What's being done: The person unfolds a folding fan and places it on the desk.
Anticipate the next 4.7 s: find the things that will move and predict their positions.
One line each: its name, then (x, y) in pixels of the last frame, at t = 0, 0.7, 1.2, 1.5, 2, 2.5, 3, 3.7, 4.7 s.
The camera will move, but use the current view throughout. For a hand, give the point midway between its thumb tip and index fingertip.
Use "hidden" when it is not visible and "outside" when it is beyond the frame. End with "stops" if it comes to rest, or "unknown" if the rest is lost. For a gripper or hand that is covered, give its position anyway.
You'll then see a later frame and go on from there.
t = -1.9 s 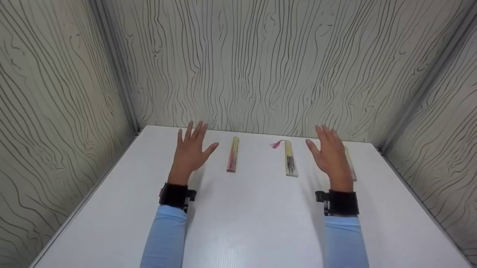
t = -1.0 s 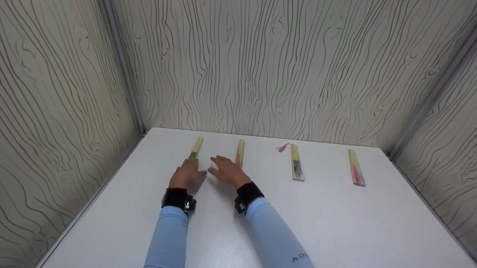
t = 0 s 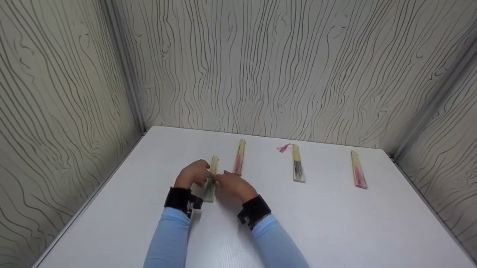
green folding fan: (212, 179) (211, 178) (213, 183) (220, 165) (249, 149) (255, 144) (261, 139) (262, 136) (259, 131)
left hand: (217, 178) (220, 178) (226, 173) (225, 154) (255, 153) (259, 147) (264, 154) (263, 152) (258, 152)
right hand: (221, 190) (220, 192) (217, 191) (225, 174) (258, 145) (263, 155) (266, 150) (268, 149) (270, 148)

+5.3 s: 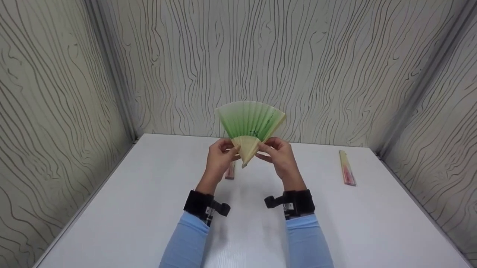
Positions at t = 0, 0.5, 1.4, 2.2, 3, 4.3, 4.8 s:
green folding fan: (250, 130) (245, 124) (237, 116) (215, 113) (185, 130) (181, 152) (181, 152)
left hand: (244, 152) (236, 147) (228, 144) (207, 139) (170, 142) (176, 164) (174, 163)
right hand: (264, 149) (267, 146) (268, 143) (260, 147) (218, 169) (207, 183) (206, 186)

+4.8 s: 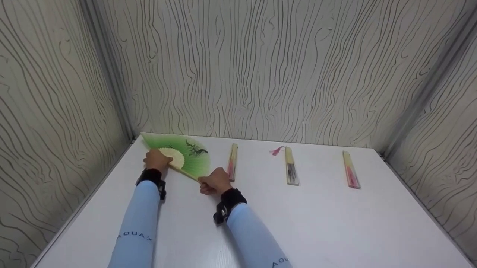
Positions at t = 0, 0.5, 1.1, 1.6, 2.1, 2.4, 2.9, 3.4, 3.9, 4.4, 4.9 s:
pink and white folding fan: (233, 162) (233, 162) (233, 162) (233, 162) (233, 162) (235, 165) (245, 180) (248, 194) (248, 199) (248, 186) (255, 169)
left hand: (173, 165) (174, 166) (171, 157) (217, 143) (244, 181) (246, 192) (253, 209) (255, 206) (247, 207) (251, 194) (255, 167)
right hand: (206, 188) (206, 189) (230, 182) (256, 151) (243, 170) (244, 178) (249, 191) (258, 206) (259, 208) (258, 196) (263, 182)

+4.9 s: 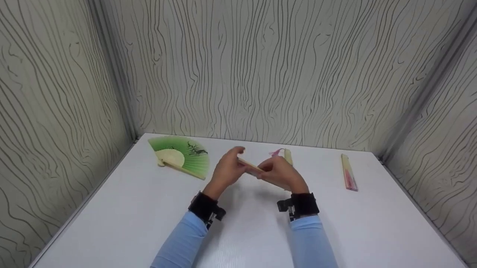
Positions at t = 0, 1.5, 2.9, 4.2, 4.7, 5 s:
pink and white folding fan: (253, 167) (256, 147) (260, 146) (252, 136) (250, 131) (247, 126)
left hand: (254, 167) (262, 160) (260, 162) (248, 154) (241, 151) (236, 148)
right hand: (261, 182) (263, 155) (267, 157) (273, 150) (276, 149) (278, 148)

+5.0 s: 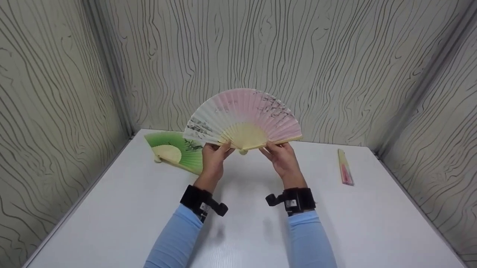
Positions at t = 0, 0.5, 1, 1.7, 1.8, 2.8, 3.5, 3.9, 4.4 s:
pink and white folding fan: (244, 121) (241, 118) (232, 116) (223, 121) (225, 121) (239, 155) stops
left hand: (233, 144) (235, 144) (229, 146) (213, 139) (215, 138) (225, 158) (236, 166) stops
right hand: (275, 143) (273, 143) (265, 144) (268, 163) (268, 166) (267, 190) (267, 194) stops

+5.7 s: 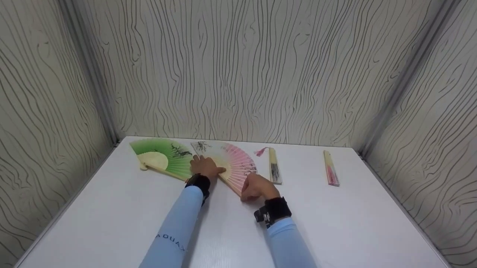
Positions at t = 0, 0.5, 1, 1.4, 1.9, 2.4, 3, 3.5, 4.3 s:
left hand: (224, 175) (223, 175) (223, 174) (222, 170) (232, 157) (274, 163) (281, 173) (282, 178) (279, 167)
right hand: (249, 204) (248, 205) (249, 205) (247, 204) (271, 167) (294, 155) (281, 175) (285, 188) (290, 162)

